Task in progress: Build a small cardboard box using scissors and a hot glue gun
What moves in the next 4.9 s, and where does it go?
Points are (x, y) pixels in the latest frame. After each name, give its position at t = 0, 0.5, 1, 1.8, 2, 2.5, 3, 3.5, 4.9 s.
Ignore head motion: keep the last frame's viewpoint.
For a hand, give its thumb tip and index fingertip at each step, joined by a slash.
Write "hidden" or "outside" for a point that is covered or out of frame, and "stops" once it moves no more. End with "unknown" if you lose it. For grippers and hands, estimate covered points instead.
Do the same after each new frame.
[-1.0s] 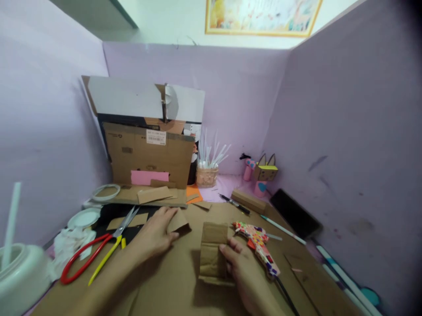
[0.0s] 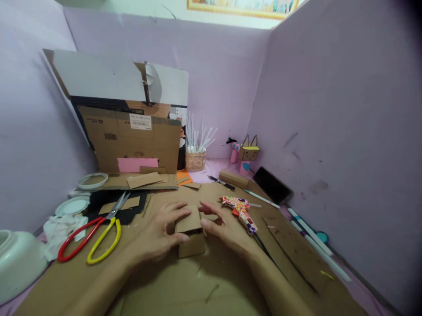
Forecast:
larger creased cardboard piece: (192, 246) (192, 249) (190, 249) (191, 251) (190, 251) (192, 251) (191, 251) (193, 252) (195, 218)
smaller folded cardboard strip: (189, 220) (192, 229) (186, 231) (189, 230) (187, 231) (189, 230) (188, 231) (189, 232) (201, 217)
left hand: (187, 235)/(192, 212) (178, 250)/(190, 219) (180, 251)/(187, 219) (187, 254)/(186, 222) (186, 258)/(185, 223) (187, 254)/(182, 212) (189, 256)/(187, 215) (192, 257)/(190, 216) (205, 229)/(192, 199)
right hand: (201, 220)/(199, 202) (197, 250)/(192, 211) (192, 241)/(188, 215) (191, 249)/(196, 216) (191, 250)/(196, 219) (193, 250)/(202, 208) (192, 254)/(197, 213) (193, 250)/(197, 213) (202, 202)/(193, 205)

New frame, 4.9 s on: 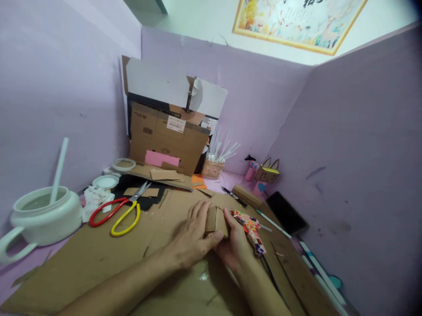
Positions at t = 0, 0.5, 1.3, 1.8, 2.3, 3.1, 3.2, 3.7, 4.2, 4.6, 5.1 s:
larger creased cardboard piece: (211, 221) (211, 231) (212, 235) (216, 230) (206, 232) (194, 213) (191, 213) (186, 216) (185, 217) (185, 219) (196, 219)
smaller folded cardboard strip: (221, 221) (220, 220) (217, 221) (215, 217) (205, 219) (206, 209) (206, 209) (202, 216) (203, 216) (203, 218) (210, 217)
left hand: (221, 233)/(210, 203) (206, 210)/(212, 201) (206, 212)/(213, 204) (216, 227)/(216, 210) (209, 223)/(206, 213) (193, 203)/(199, 197) (192, 203)/(199, 197) (190, 204)/(201, 205) (190, 204)/(202, 206) (190, 206)/(198, 204) (194, 211)/(195, 201)
right hand: (220, 208)/(210, 209) (221, 209)/(212, 210) (218, 211)/(210, 211) (224, 210)/(218, 209) (210, 218)/(210, 210) (212, 221)/(209, 203) (212, 222)/(208, 207) (204, 236)/(209, 220) (207, 236)/(210, 222) (207, 234)/(209, 224) (213, 229)/(215, 203)

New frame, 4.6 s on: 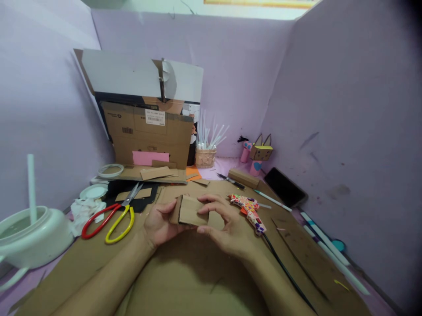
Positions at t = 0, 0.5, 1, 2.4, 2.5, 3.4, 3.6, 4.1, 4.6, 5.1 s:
larger creased cardboard piece: (176, 214) (185, 213) (188, 218) (186, 220) (193, 219) (202, 230) (201, 235) (203, 238) (202, 232) (198, 231)
smaller folded cardboard strip: (193, 211) (199, 208) (201, 216) hidden hidden hidden hidden hidden hidden hidden
left hand: (179, 201)/(188, 196) (180, 205)/(182, 194) (183, 213)/(185, 203) (182, 201)/(181, 195) (191, 205)/(190, 201) (197, 216)/(197, 213) (196, 219)/(197, 216) (194, 222)/(204, 218) (204, 227)/(203, 232) (201, 224)/(203, 229)
right hand: (198, 226)/(198, 215) (206, 219)/(202, 193) (205, 214)/(206, 199) (216, 203)/(207, 199) (208, 209)/(201, 206) (204, 217)/(202, 212) (206, 221)/(204, 214) (201, 217)/(202, 225) (204, 214)/(201, 215) (198, 215)/(204, 223)

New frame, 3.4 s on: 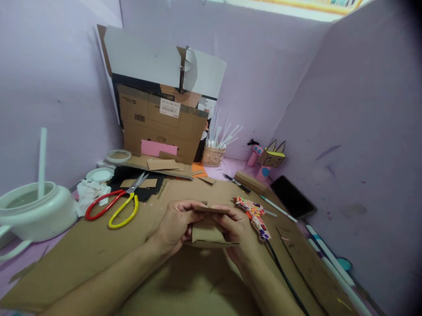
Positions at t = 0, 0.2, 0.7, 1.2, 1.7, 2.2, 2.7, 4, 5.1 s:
larger creased cardboard piece: (210, 228) (209, 233) (212, 237) (210, 230) (207, 229) (204, 230) (205, 232) (214, 218) (192, 244)
left hand: (206, 213)/(206, 211) (205, 217)/(205, 213) (203, 219)/(214, 216) (213, 225)/(211, 231) (210, 223)/(211, 228) (206, 224)/(198, 234) (208, 224)/(206, 229) (209, 218)/(214, 199) (173, 240)/(188, 202)
right hand: (213, 216)/(212, 210) (215, 220)/(214, 212) (212, 215)/(211, 223) (215, 213)/(210, 213) (210, 213)/(213, 222) (211, 212)/(215, 223) (215, 206)/(210, 212) (233, 201)/(221, 198) (206, 248)/(206, 205)

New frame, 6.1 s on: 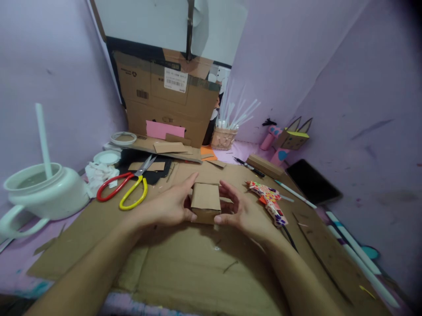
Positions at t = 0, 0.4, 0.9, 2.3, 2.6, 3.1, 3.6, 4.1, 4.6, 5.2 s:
larger creased cardboard piece: (206, 217) (213, 206) (210, 211) (209, 207) (204, 196) (195, 200) (189, 205) (189, 211) (190, 211) (184, 206)
smaller folded cardboard strip: (206, 197) (213, 186) (211, 193) (209, 187) (219, 188) (214, 193) (212, 202) (212, 210) (214, 210) (211, 206)
left hand: (196, 217)/(198, 172) (209, 207)/(208, 172) (205, 213)/(207, 180) (212, 207)/(209, 180) (207, 192)/(211, 182) (196, 195)/(205, 183) (189, 201)/(211, 187) (187, 206)/(209, 189) (188, 204)/(209, 188) (193, 197)/(211, 200)
right hand: (213, 219)/(216, 179) (222, 207)/(223, 177) (218, 217)/(215, 183) (217, 205)/(222, 177) (214, 215)/(217, 178) (215, 208)/(220, 183) (211, 217)/(221, 196) (209, 228)/(211, 189) (211, 227)/(214, 190) (212, 234)/(216, 189)

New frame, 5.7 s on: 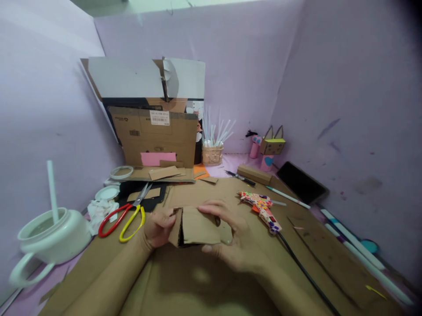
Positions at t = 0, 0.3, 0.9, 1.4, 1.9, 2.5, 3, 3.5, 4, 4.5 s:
larger creased cardboard piece: (176, 229) (199, 300) stops
smaller folded cardboard strip: (200, 226) (203, 210) (215, 213) (208, 217) (210, 223) (203, 236) (205, 228) (201, 235) (198, 218) (206, 217)
left hand: (176, 219)/(199, 212) (185, 221)/(200, 217) (199, 226)/(202, 216) (196, 221)/(200, 223) (191, 226)/(199, 224) (206, 226)/(202, 228) (201, 218)/(195, 226) unknown
right hand: (200, 248)/(197, 211) (216, 209)/(205, 204) (216, 203)/(214, 202) (212, 206)/(204, 205) (210, 216)/(211, 203) (207, 222)/(205, 207) (205, 218)/(213, 226) (202, 226)/(204, 229) (204, 233)/(205, 215) (204, 223)/(210, 209)

